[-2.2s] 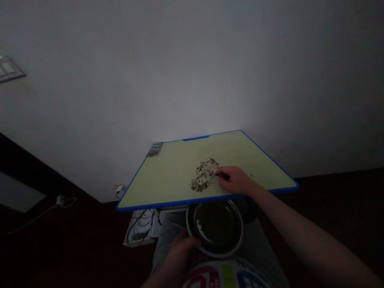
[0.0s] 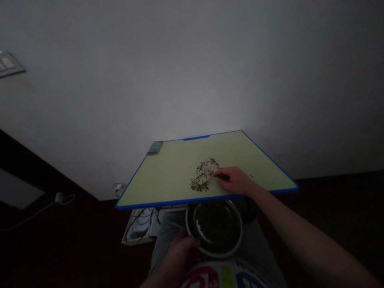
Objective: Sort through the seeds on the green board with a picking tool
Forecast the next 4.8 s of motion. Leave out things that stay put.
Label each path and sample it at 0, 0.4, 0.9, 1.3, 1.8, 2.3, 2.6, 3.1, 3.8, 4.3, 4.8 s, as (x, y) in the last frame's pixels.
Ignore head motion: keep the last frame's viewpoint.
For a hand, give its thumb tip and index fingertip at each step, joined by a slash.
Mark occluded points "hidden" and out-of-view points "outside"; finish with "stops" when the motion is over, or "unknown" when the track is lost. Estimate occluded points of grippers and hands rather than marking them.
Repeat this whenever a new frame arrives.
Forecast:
clear plastic picking tool: (213, 178) (214, 181) (213, 178) (212, 181) (212, 183) (210, 181) (210, 182) (211, 189) (228, 166) (216, 194) (214, 187)
right hand: (220, 181)/(214, 178) (220, 182)/(214, 180) (219, 181)/(213, 178) (219, 182)/(213, 179) (218, 184)/(213, 181) (216, 183)/(209, 179) (215, 184)/(209, 180) (217, 189)/(210, 185) (234, 168)/(231, 164) (226, 194)/(219, 195) (226, 193)/(217, 191)

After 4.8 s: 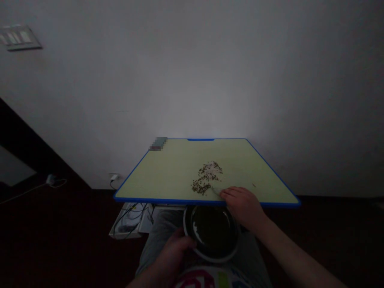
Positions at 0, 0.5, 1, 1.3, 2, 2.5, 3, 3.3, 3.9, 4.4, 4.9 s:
clear plastic picking tool: (216, 191) (228, 186) (210, 188) (208, 190) (204, 194) (211, 198) (218, 186) (210, 182) (222, 190) (215, 198) (215, 197)
right hand: (227, 199)/(219, 196) (237, 189)/(230, 188) (218, 192)/(213, 189) (214, 192)/(209, 190) (210, 195)/(205, 194) (220, 200)/(214, 200) (227, 190)/(220, 190) (218, 184)/(213, 183) (230, 191)/(226, 191) (225, 200)/(219, 200) (224, 200)/(218, 200)

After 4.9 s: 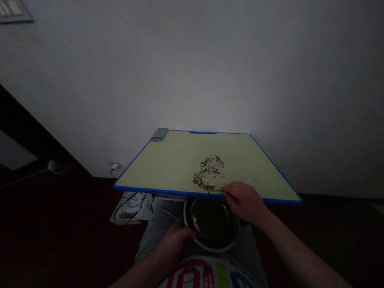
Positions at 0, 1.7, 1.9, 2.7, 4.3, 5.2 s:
clear plastic picking tool: (216, 190) (213, 189) (213, 192) (223, 186) (224, 189) (224, 189)
right hand: (225, 194)/(219, 193) (223, 191)/(218, 191) (222, 192)/(217, 192) (234, 189)/(226, 188) (234, 191)/(228, 191) (235, 191)/(229, 192)

